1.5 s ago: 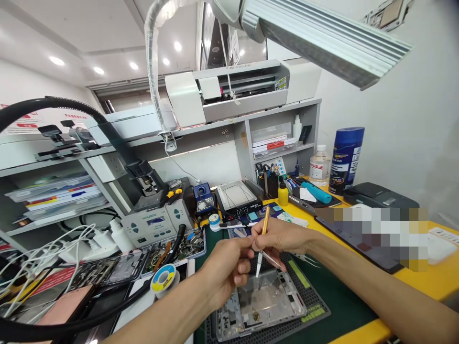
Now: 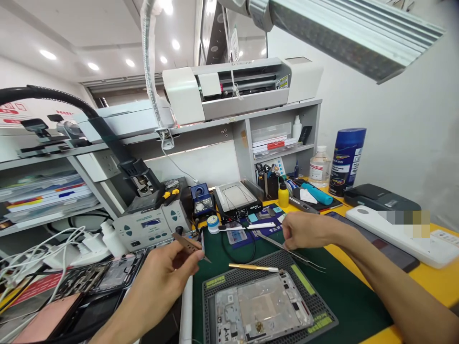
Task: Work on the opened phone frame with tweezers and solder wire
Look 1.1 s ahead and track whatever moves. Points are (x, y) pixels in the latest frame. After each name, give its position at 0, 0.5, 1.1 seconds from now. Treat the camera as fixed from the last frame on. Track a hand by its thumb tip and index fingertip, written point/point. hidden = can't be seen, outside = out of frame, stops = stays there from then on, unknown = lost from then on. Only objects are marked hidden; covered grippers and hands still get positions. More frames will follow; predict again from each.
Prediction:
rose-gold precision screwdriver: (191, 247) (167, 272) (174, 278)
metal tweezers: (290, 252) (265, 216) (213, 246)
left hand: (207, 248)/(205, 260) (178, 272)/(182, 281) (180, 283)/(182, 296)
right hand: (279, 247)/(281, 242) (266, 227)/(283, 230) (228, 252)/(240, 251)

